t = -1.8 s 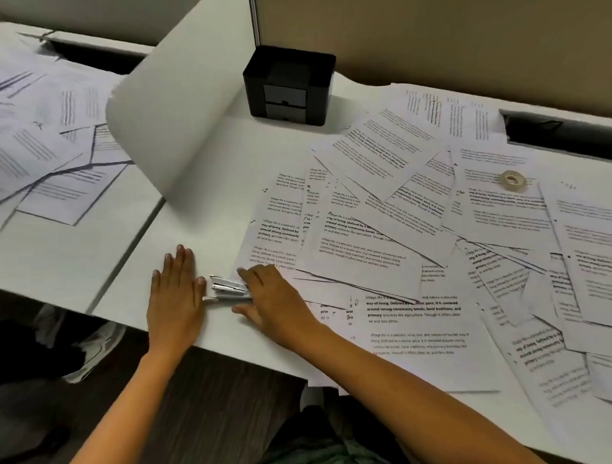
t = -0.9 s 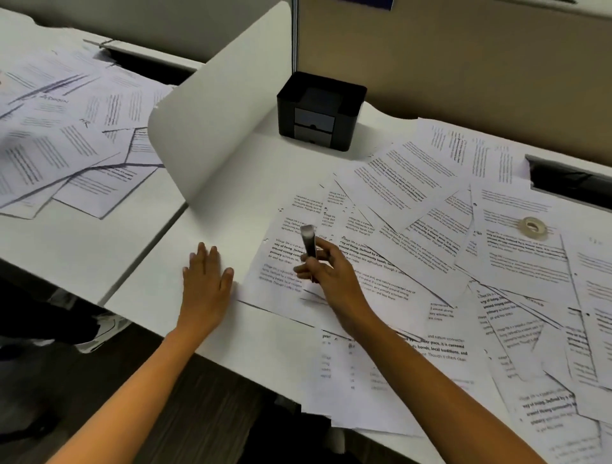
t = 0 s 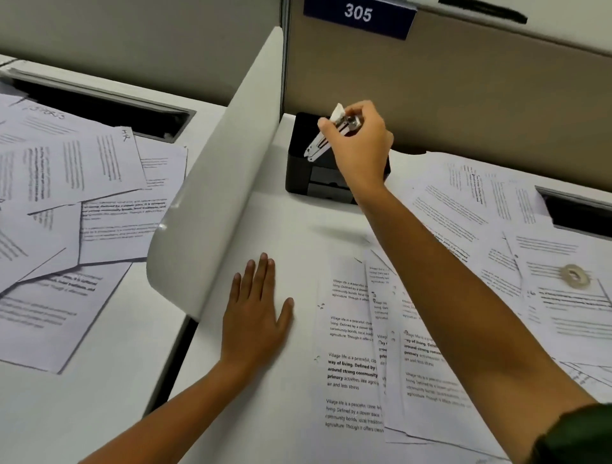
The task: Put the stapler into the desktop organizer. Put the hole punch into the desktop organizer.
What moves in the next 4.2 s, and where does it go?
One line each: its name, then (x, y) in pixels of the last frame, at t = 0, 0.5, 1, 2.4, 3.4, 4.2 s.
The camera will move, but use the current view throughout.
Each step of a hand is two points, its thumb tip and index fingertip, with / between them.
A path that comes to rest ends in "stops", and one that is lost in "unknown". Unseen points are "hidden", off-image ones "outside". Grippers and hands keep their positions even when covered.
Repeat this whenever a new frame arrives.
small silver and white stapler: (330, 133) (303, 136) (297, 152) stops
left hand: (286, 298)/(267, 260) (285, 297)/(266, 260) (284, 296)/(264, 260) (282, 298)/(266, 262) (566, 419)/(532, 358) (592, 449)/(576, 394)
right hand: (324, 116)/(344, 116) (297, 137)/(308, 133) (304, 151)/(305, 149) (355, 166)/(350, 166) outside outside

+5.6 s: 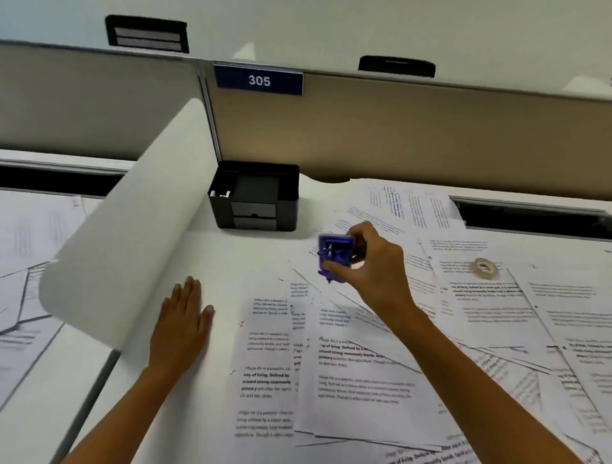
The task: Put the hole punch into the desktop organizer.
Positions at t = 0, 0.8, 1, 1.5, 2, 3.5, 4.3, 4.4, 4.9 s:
blue hole punch: (336, 256) (230, 144) (226, 147) (234, 151) (233, 158) (240, 166) stops
left hand: (207, 306)/(191, 283) (203, 305)/(188, 279) (202, 305)/(188, 279) (203, 306)/(188, 279) (204, 305)/(188, 277) (203, 304)/(188, 277) (202, 304)/(190, 277) (202, 306)/(191, 281) (268, 327)/(257, 303)
right hand: (323, 264)/(344, 237) (233, 147)/(243, 128) (228, 150)/(236, 132) (234, 153)/(239, 137) (232, 166)/(239, 149) (252, 157)/(250, 160) (273, 163)/(274, 164) (284, 185)/(285, 184) (410, 302)/(410, 292)

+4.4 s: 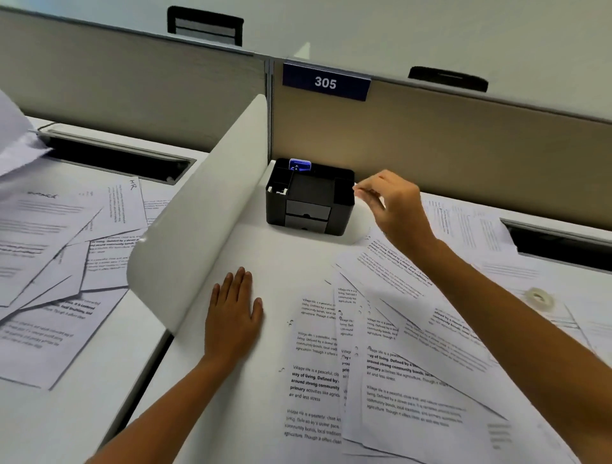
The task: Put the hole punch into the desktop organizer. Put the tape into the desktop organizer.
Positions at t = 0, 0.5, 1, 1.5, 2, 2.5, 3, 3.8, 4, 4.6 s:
roll of clear tape: (539, 299) (539, 299) (539, 299) (544, 288) (544, 299) (466, 306) (353, 225) (309, 184) stops
left hand: (256, 300)/(245, 273) (325, 331)/(312, 305) (461, 395)/(422, 345) (453, 391)/(423, 346) (455, 393)/(423, 348) (371, 359)/(356, 320) (269, 317)/(264, 288) stops
right hand: (360, 190)/(360, 190) (485, 328)/(485, 317) (566, 337)/(570, 312) (535, 307)/(530, 283) (538, 307)/(534, 294) (447, 316)/(457, 287) (342, 234)/(352, 211) (301, 187)/(311, 173) (301, 186)/(311, 172) (350, 241)/(355, 227)

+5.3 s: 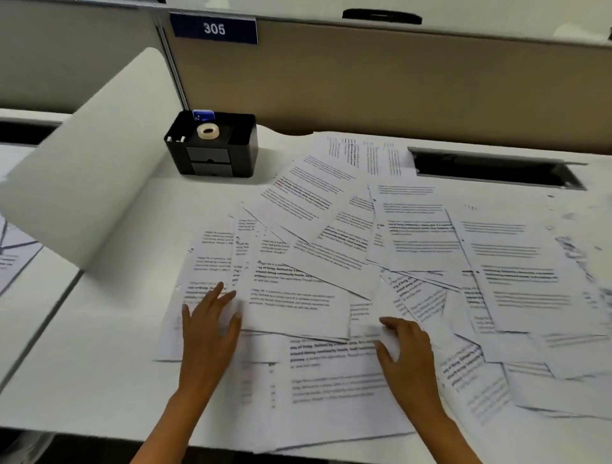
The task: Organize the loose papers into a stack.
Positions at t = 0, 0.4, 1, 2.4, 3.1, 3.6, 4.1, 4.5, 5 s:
bunch of printed paper sheets: (298, 285) (298, 285) (297, 289) (287, 273) (254, 306) (232, 294) (208, 273) (225, 270) (264, 200)
left hand: (245, 315)/(236, 292) (281, 321)/(249, 294) (264, 309)/(236, 291) (197, 310)/(172, 305) (214, 296)/(190, 314) (176, 295)/(164, 285) (138, 291)/(121, 283) (156, 292)/(151, 283) (214, 245)/(208, 235)
right hand: (379, 346)/(385, 321) (363, 346)/(374, 316) (336, 310)/(345, 303) (331, 296)/(338, 275) (296, 319)/(302, 304) (289, 307)/(301, 289) (297, 272)/(308, 267) (307, 271)/(303, 268) (341, 222)/(344, 219)

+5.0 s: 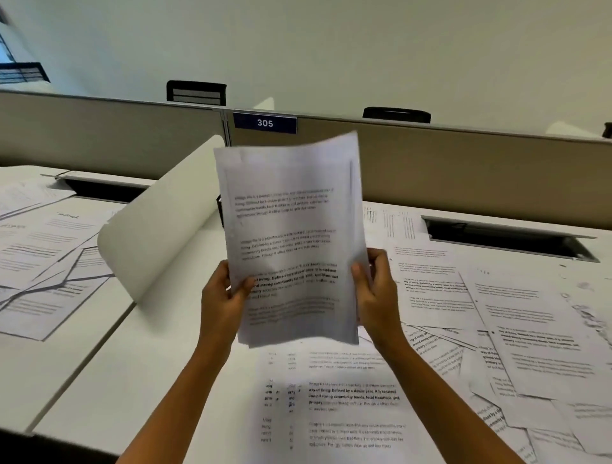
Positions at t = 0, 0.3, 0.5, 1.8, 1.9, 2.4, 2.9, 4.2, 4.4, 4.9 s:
bunch of printed paper sheets: (294, 244) (313, 286) (315, 279) (324, 310) (324, 316) (329, 334) (326, 339) (335, 313) (340, 292) (356, 275)
left hand: (254, 274)/(250, 265) (262, 258)/(263, 256) (267, 258)/(271, 254) (279, 311)/(277, 304) (280, 318)/(276, 311) (289, 331)/(286, 328) (289, 336)/(284, 332) (297, 327)/(291, 316) (299, 311)/(295, 298) (307, 251)/(302, 246)
right hand: (354, 262)/(357, 260) (364, 277)/(370, 265) (367, 275)/(368, 267) (379, 321)/(380, 309) (389, 326)/(389, 312) (413, 324)/(417, 297) (417, 343)/(420, 333) (389, 328)/(392, 313) (395, 297)/(395, 290) (393, 277)/(413, 257)

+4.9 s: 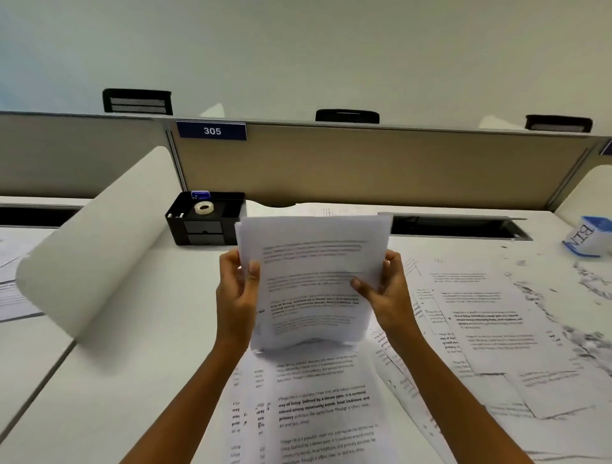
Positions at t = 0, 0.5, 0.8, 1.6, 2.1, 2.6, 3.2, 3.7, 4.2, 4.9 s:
bunch of printed paper sheets: (313, 282) (317, 287) (317, 292) (323, 316) (356, 378) (303, 388) (292, 324) (301, 311) (309, 327) (313, 302)
left hand: (259, 264)/(254, 259) (267, 256)/(260, 246) (266, 272)/(263, 260) (248, 324)/(257, 326) (231, 381)/(225, 373) (248, 388)/(228, 375) (242, 340)/(225, 330) (258, 323)/(248, 322) (247, 303)/(246, 283) (251, 285)/(252, 281)
right hand: (350, 279)/(367, 257) (365, 275)/(370, 258) (367, 278)/(370, 266) (377, 318)/(377, 317) (400, 368)/(401, 360) (352, 384)/(357, 377) (339, 328)/(342, 313) (353, 313)/(360, 289) (360, 298)/(362, 281) (370, 286)/(365, 278)

